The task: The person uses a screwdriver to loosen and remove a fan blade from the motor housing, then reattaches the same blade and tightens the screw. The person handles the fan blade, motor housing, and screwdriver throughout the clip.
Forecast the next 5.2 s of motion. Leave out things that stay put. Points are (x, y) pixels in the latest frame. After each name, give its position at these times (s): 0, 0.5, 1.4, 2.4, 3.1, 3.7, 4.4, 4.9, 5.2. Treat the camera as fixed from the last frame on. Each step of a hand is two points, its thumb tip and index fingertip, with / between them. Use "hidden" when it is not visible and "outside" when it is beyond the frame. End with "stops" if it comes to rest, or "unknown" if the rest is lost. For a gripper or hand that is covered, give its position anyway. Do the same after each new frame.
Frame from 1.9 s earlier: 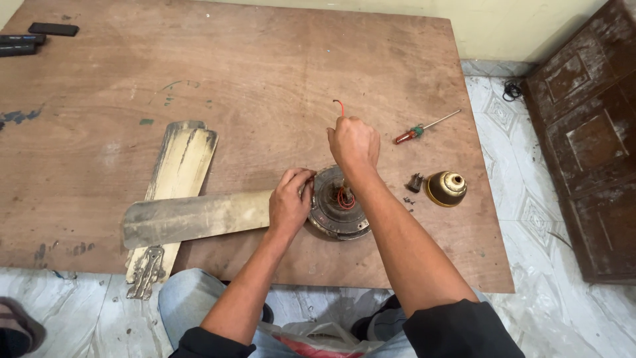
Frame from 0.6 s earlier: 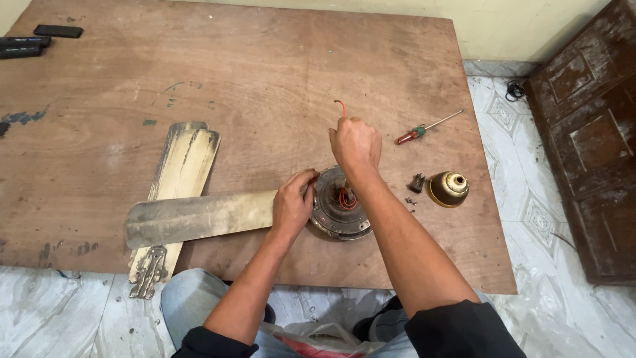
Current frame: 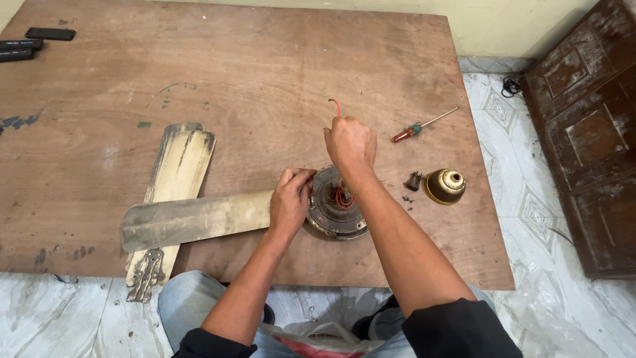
left hand: (310, 180)/(314, 171) (312, 186)/(310, 169) (315, 187)/(312, 169) (311, 183)/(311, 171) (312, 182)/(309, 173) (310, 182)/(311, 172) (309, 182)/(311, 172) (310, 186)/(312, 173) (308, 188)/(298, 160)
right hand: (325, 131)/(338, 131) (326, 131)/(338, 131) (325, 130)/(339, 131) (325, 131)/(338, 132) (325, 131)/(339, 133) (325, 130)/(338, 132) (323, 131)/(337, 132) (314, 144)/(314, 139) (306, 176)/(306, 174)

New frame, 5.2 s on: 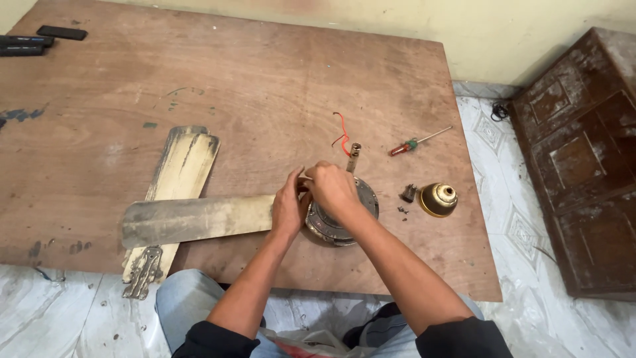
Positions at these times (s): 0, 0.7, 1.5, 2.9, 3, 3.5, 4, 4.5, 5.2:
left hand: (309, 193)/(301, 166) (310, 193)/(301, 168) (310, 194)/(303, 171) (312, 193)/(313, 178) stops
right hand: (309, 181)/(309, 179) (309, 188)/(310, 182) (309, 188)/(312, 182) (323, 236)/(340, 200) (323, 238)/(342, 202) (327, 256)/(332, 214) stops

